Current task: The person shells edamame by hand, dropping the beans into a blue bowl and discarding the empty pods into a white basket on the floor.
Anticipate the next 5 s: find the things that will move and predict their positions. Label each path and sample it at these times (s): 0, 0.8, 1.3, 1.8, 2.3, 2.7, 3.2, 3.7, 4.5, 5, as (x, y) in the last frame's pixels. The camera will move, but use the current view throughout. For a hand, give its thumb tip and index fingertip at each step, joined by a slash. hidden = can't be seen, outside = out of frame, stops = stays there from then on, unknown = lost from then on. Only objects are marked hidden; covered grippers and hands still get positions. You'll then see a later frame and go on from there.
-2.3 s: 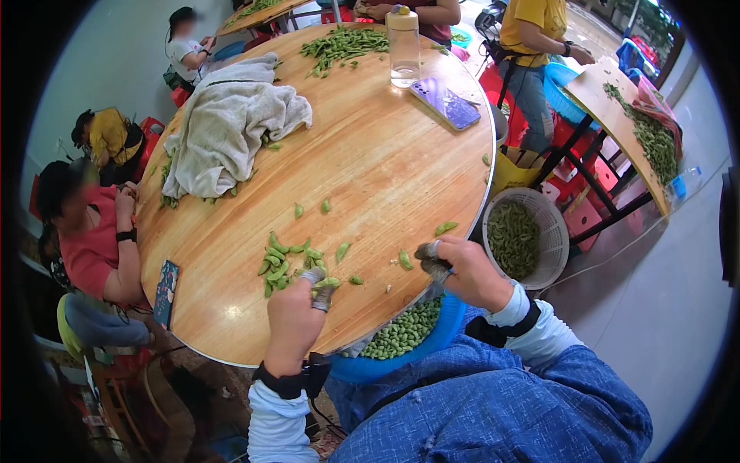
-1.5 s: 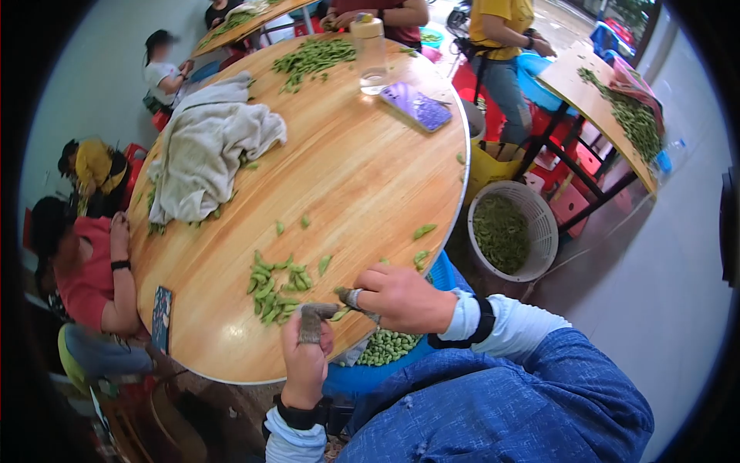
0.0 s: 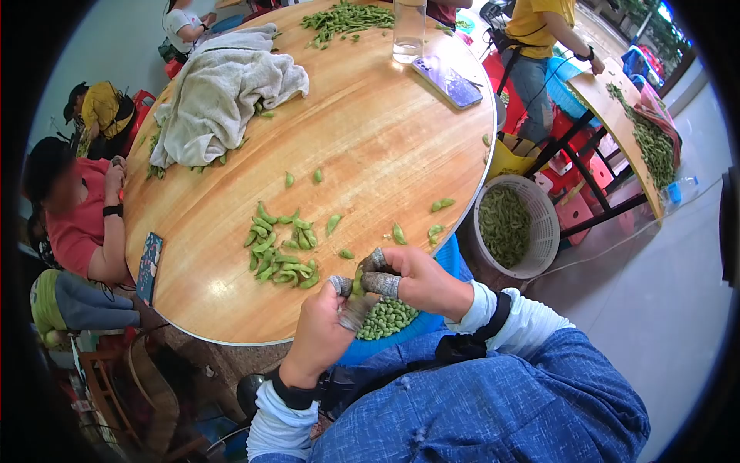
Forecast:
green edamame pod: (358, 282) (352, 289) (352, 282) (431, 259) hidden hidden hidden hidden hidden hidden
green edamame pod: hidden hidden hidden hidden hidden hidden hidden (320, 262) (345, 279) (348, 280)
left hand: (365, 300)/(357, 293) (340, 284)/(355, 290) (350, 291)/(359, 279) (376, 317)/(392, 301) (322, 262)/(314, 258) (325, 265)/(319, 261) (306, 245)/(295, 242) (313, 265)/(310, 255) (337, 281)/(333, 272) (342, 291)/(338, 276)
right hand: (366, 283)/(363, 284) (366, 296)/(360, 284) (371, 290)/(369, 280) (443, 260)/(445, 249) (470, 234)/(467, 224) (404, 266)/(402, 257) (388, 268)/(386, 259) (351, 274)/(340, 264) (359, 288)/(351, 289) (359, 290)/(352, 293)

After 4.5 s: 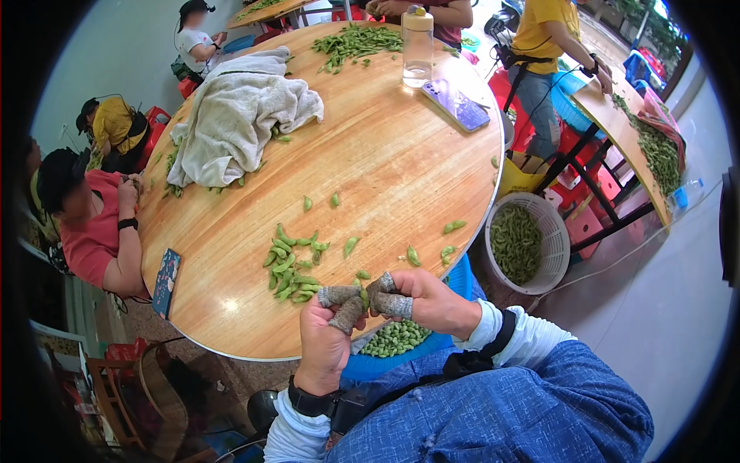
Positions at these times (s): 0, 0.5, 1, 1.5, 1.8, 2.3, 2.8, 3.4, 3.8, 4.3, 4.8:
green edamame pod: (363, 297) (366, 299) (364, 295) (368, 301) (361, 297) (372, 320) (366, 306) (367, 298) (376, 300) (370, 310) (364, 308)
left hand: (356, 300)/(352, 291) (360, 309)/(357, 295) (360, 302)/(356, 295) (369, 311)/(363, 298) (365, 309)/(367, 310) (375, 329)/(378, 331) (367, 315)/(365, 301) (361, 314)/(358, 299) (363, 333)/(364, 318) (364, 322)/(367, 305) (364, 317)/(357, 301)

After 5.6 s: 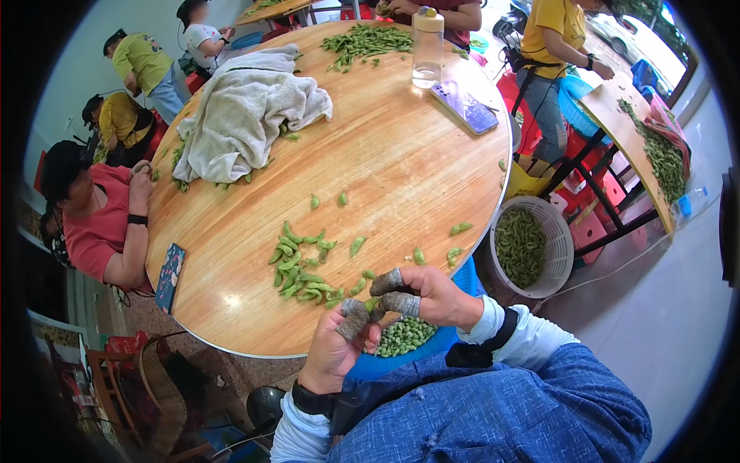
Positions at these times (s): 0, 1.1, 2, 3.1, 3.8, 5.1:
green edamame pod: (371, 304) (378, 308) (376, 298) (396, 288) (445, 226) (445, 226)
short green edamame pod: (369, 274) (369, 274) (369, 274) (369, 274) (362, 280) (412, 250)
left hand: (359, 307)/(373, 313) (379, 323)/(381, 322) (373, 319)/(365, 297) (370, 328)/(371, 313) (316, 255)/(319, 237) (368, 296)/(354, 273)
right hand: (384, 302)/(375, 296) (388, 309)/(382, 311) (382, 304)/(372, 308) (410, 298)/(399, 289) (383, 297)/(369, 289) (380, 288)/(373, 290)

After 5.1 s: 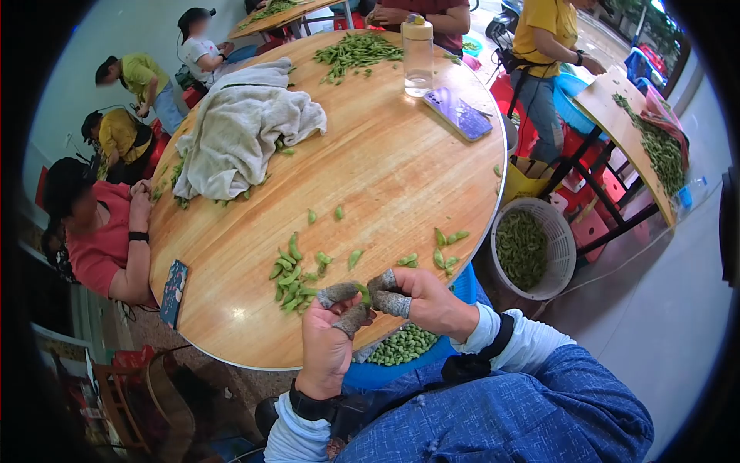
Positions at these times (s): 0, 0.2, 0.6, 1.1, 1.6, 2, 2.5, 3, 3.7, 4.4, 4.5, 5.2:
green edamame pod: (364, 294) (364, 296) (367, 302) (368, 298) (373, 311) (369, 315) (369, 315) (429, 236) (423, 228) stops
green edamame pod: hidden hidden hidden hidden hidden hidden hidden hidden (350, 286) (357, 306) (365, 306) (374, 311)
left hand: (363, 309)/(350, 287) (363, 315)/(351, 290) (367, 320)/(353, 293) (370, 321)/(356, 303) (377, 333)/(372, 318) (363, 323)/(373, 330) (363, 322)/(371, 313) (306, 257)/(294, 257) (353, 295)/(348, 290) (369, 311)/(373, 308) (375, 317)/(370, 311) (366, 330)/(364, 316)
right hand: (375, 301)/(369, 304) (375, 305)/(370, 306) (374, 312)/(367, 307) (376, 301)/(370, 300) (381, 319)/(374, 318) (381, 326)/(373, 322) (394, 327)/(387, 318) (434, 252)/(428, 234) (369, 291)/(357, 278) (387, 295)/(380, 287) (386, 306)/(378, 302) (383, 309)/(378, 313)

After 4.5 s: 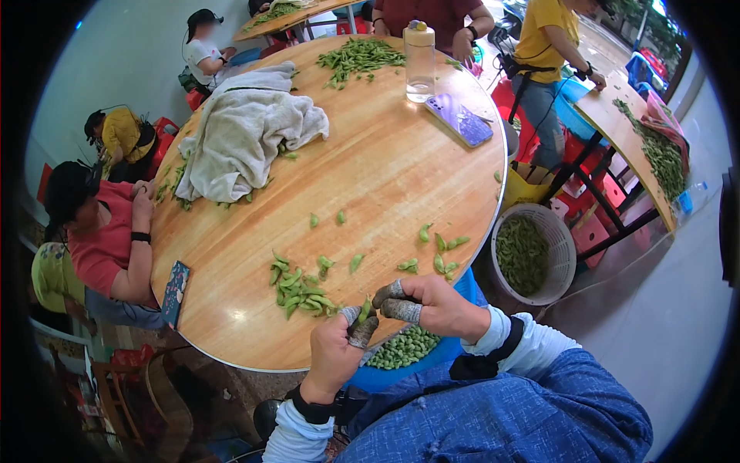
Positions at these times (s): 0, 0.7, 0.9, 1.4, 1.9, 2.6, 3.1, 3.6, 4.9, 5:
left hand: (375, 320)/(371, 315) (367, 333)/(364, 320) (363, 336)/(364, 321) (376, 331)/(366, 319) (353, 317)/(377, 332) (384, 333)/(375, 324) (356, 323)/(374, 326) (375, 323)/(368, 307) (367, 319)/(366, 314) (373, 320)/(372, 315)

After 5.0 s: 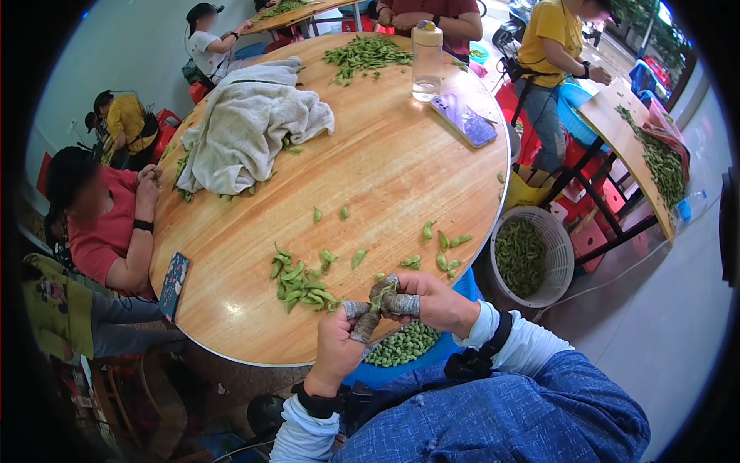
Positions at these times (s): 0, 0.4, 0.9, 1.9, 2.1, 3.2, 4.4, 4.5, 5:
green edamame pod: (379, 297) (388, 299) (379, 304) (390, 299) (391, 296) (386, 297) (432, 228) stops
green edamame pod: hidden hidden hidden hidden hidden hidden (392, 313) (391, 318) (397, 297)
left hand: (375, 315)/(375, 310) (380, 327)/(378, 324) (370, 317)/(370, 317) (372, 324)/(380, 311) (373, 322)/(377, 309) (369, 316)/(374, 308) (389, 322)/(386, 318) (387, 326)/(386, 321) (395, 303)/(394, 301)
right hand: (384, 302)/(375, 303) (385, 311)/(381, 314) (378, 315)/(375, 302) (391, 306)/(387, 296) (385, 308)/(379, 304) (380, 309)/(372, 310) (400, 310)/(394, 312) (399, 311)/(396, 317) (402, 300)/(397, 296)

